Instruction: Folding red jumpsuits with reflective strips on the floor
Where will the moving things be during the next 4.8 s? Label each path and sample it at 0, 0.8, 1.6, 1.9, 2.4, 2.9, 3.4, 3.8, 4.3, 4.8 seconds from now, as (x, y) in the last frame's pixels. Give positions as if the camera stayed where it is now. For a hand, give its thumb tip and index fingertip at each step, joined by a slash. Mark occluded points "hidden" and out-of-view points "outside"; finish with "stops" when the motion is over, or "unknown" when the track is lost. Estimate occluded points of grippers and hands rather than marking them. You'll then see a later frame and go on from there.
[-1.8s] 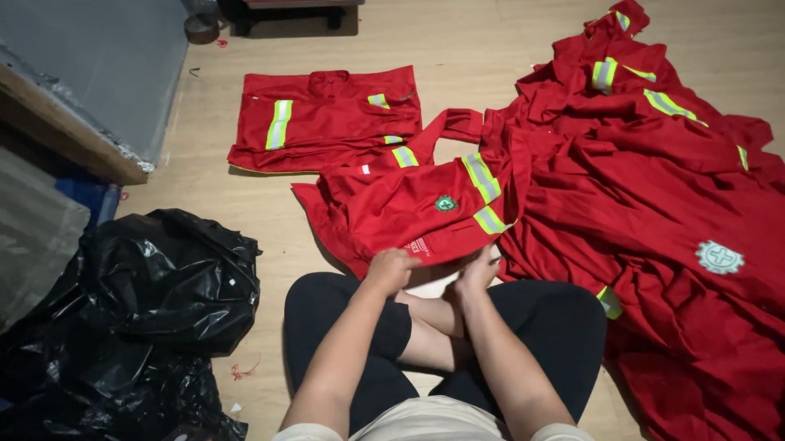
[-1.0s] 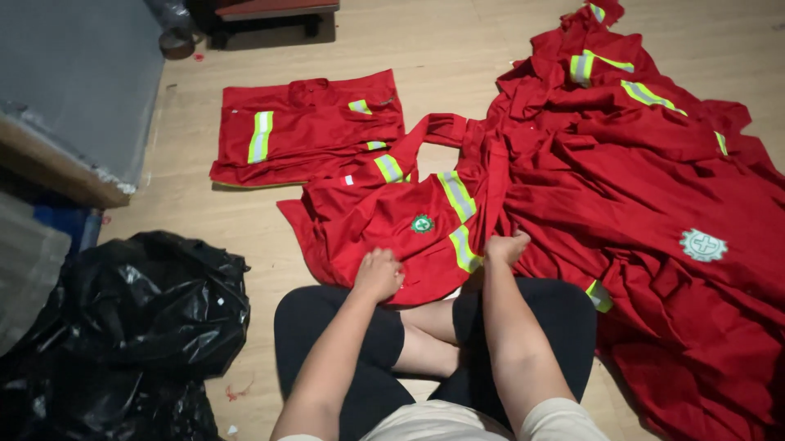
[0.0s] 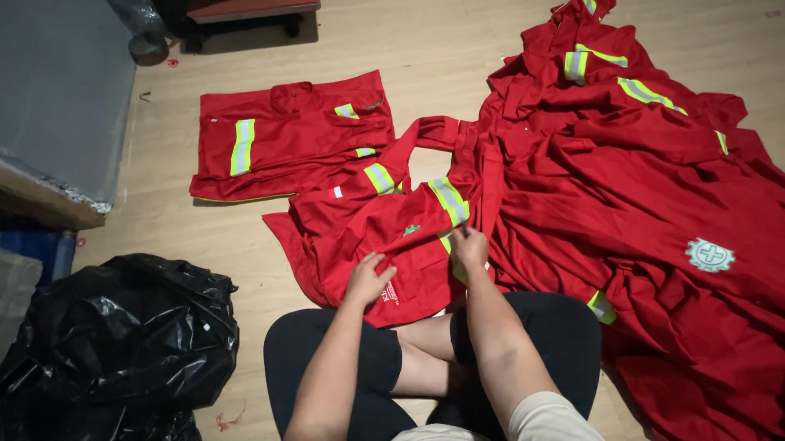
black thread snips: (464, 230) (474, 227) (449, 230) (443, 231) (448, 231) (439, 240) (435, 261) (411, 268) stops
left hand: (394, 269)/(384, 255) (370, 257)/(371, 249) (357, 252)/(358, 255) (354, 246)/(351, 237) (410, 230)/(410, 231) (389, 263)/(397, 246) (378, 254)/(379, 251) (374, 253)/(375, 251) (386, 260)/(386, 256) (383, 259)/(382, 256)
right hand: (453, 231)/(455, 234) (456, 221)/(463, 220) (433, 232)/(435, 236) (427, 238)/(429, 242) (432, 233)/(432, 238) (421, 243)/(417, 248) (428, 266)/(427, 255) (408, 277)/(414, 260) (407, 273)/(409, 260) (408, 268)/(409, 259)

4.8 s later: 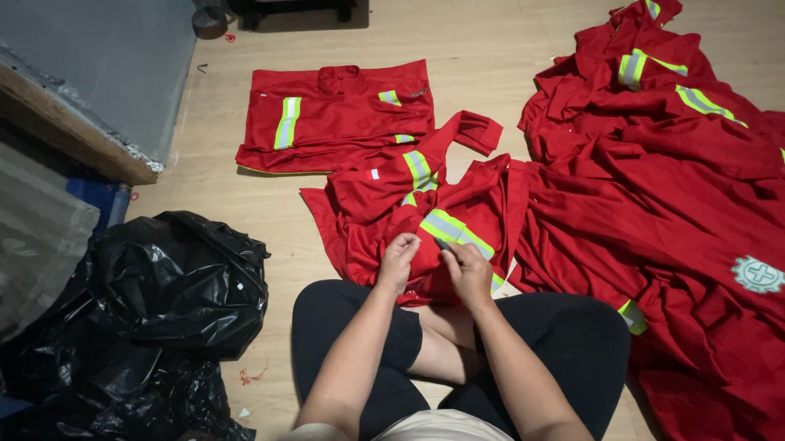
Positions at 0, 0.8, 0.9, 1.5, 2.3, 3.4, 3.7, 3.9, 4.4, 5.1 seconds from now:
black thread snips: (443, 245) (436, 250) (437, 250) (454, 247) (515, 243) (460, 253) (461, 252) (471, 243) (476, 244) (495, 246)
left hand: (417, 241)/(417, 238) (424, 251)/(403, 218) (423, 250)/(401, 218) (422, 249)/(400, 216) (333, 222)/(336, 222) (447, 279)/(422, 279) (413, 257)/(409, 245) (398, 247)/(400, 233) (399, 246)/(401, 233) (318, 237)/(315, 227)
right hand: (443, 251)/(445, 242) (437, 256)/(441, 244) (438, 257)/(442, 245) (447, 249)/(450, 241) (499, 239)/(498, 240) (440, 257)/(444, 256) (442, 248)/(440, 248) (453, 243)/(455, 241) (460, 246)/(463, 240) (490, 253)/(492, 246)

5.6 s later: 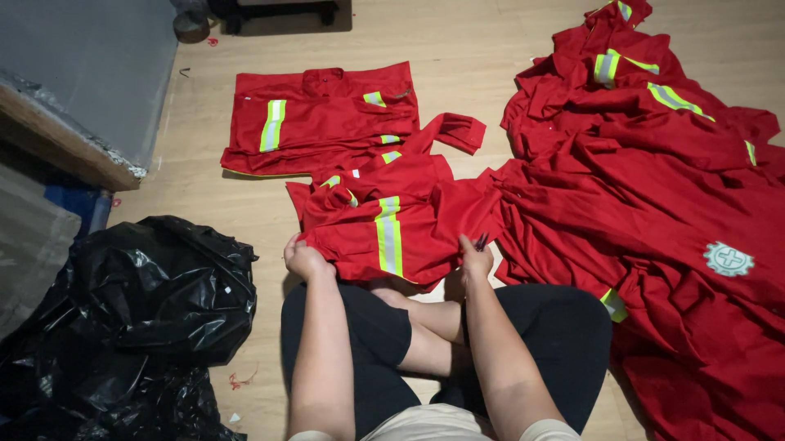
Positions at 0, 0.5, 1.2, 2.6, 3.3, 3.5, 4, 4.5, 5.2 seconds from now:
black thread snips: (481, 243) hidden hidden (483, 242) (477, 218) (487, 216) (507, 217) (470, 234) (487, 226)
left hand: (306, 239)/(301, 231) (357, 230)/(358, 221) (384, 233)/(387, 233) (377, 227)/(383, 225) (355, 223)/(359, 219) (356, 221)/(360, 220) (404, 251)/(401, 240) (426, 266)/(414, 242) (367, 229)/(360, 222)
right hand: (461, 234)/(471, 241) (432, 254)/(432, 251) (415, 277)/(414, 275) (464, 232)/(482, 222) (464, 220)/(467, 231) (472, 215)/(476, 226) (491, 217)/(496, 213) (452, 237)/(459, 230) (473, 229)/(474, 224)

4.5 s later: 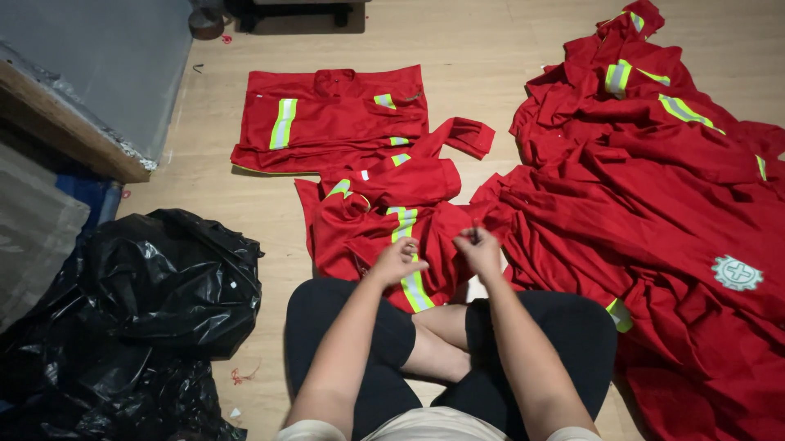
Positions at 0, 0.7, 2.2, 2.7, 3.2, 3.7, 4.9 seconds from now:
black thread snips: (472, 236) (489, 229) (441, 240) (485, 230) (460, 242) (459, 233) (533, 230)
left hand: (428, 266)/(417, 242) (370, 227)/(364, 221) (376, 226)/(369, 219) stops
right hand: (454, 239)/(462, 232) (476, 232)/(477, 226) (430, 244)/(435, 243) (469, 231)/(473, 228) (452, 243)/(456, 238) (445, 231)/(449, 227) (513, 221)/(513, 224)

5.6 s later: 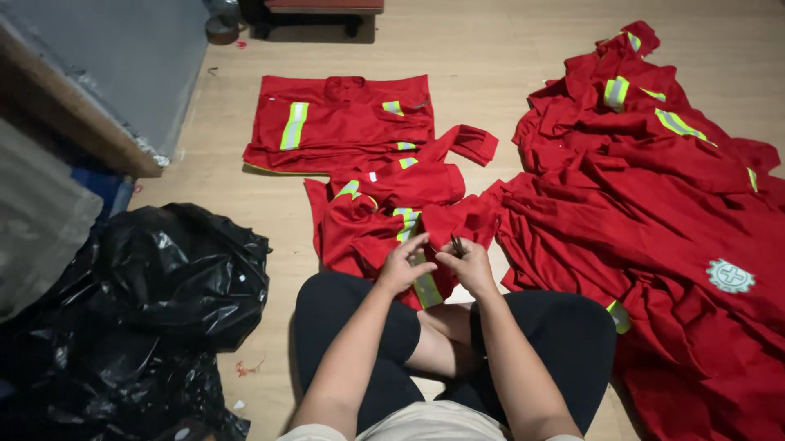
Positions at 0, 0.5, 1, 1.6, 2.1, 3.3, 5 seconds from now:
red jumpsuit with reflective strips: (402, 223) (397, 226) (401, 227) (410, 228) (411, 230) (413, 233) (447, 223)
black thread snips: (457, 246) (432, 251) (448, 252) (567, 228) (445, 245) (442, 247) (327, 247)
left hand: (439, 268)/(430, 232) (400, 253)/(404, 250) (310, 266)/(286, 265) (390, 265)/(384, 239) (380, 236)/(380, 236) (435, 285)/(432, 265) (327, 250)/(328, 247)
right hand: (436, 255)/(442, 248) (415, 259)/(419, 239) (437, 261)/(442, 239) (561, 223)/(563, 215) (430, 256)/(439, 230) (454, 239)/(435, 236) (532, 233)/(533, 235)

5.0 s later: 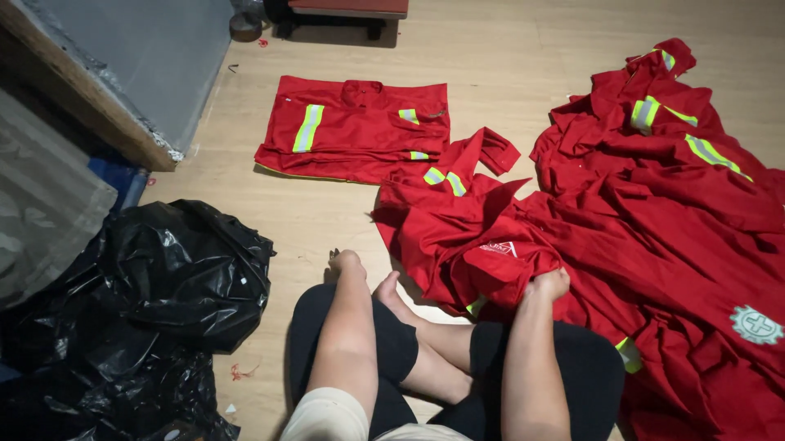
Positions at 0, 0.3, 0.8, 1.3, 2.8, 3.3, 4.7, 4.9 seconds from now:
red jumpsuit with reflective strips: (460, 239) (460, 239) (464, 242) (460, 249) (475, 253) (470, 253) stops
left hand: (335, 258)/(336, 254) (385, 238)/(370, 239) (451, 307)/(453, 300) (392, 254)/(379, 243) (388, 237)/(378, 235) (428, 239)/(425, 225) (366, 206)/(348, 195) (389, 207)/(365, 190)
right hand: (549, 257)/(550, 258) (565, 258)/(582, 255) (467, 259)/(498, 234) (491, 253)/(504, 246) (565, 255)/(570, 241) (551, 259)/(552, 247) stops

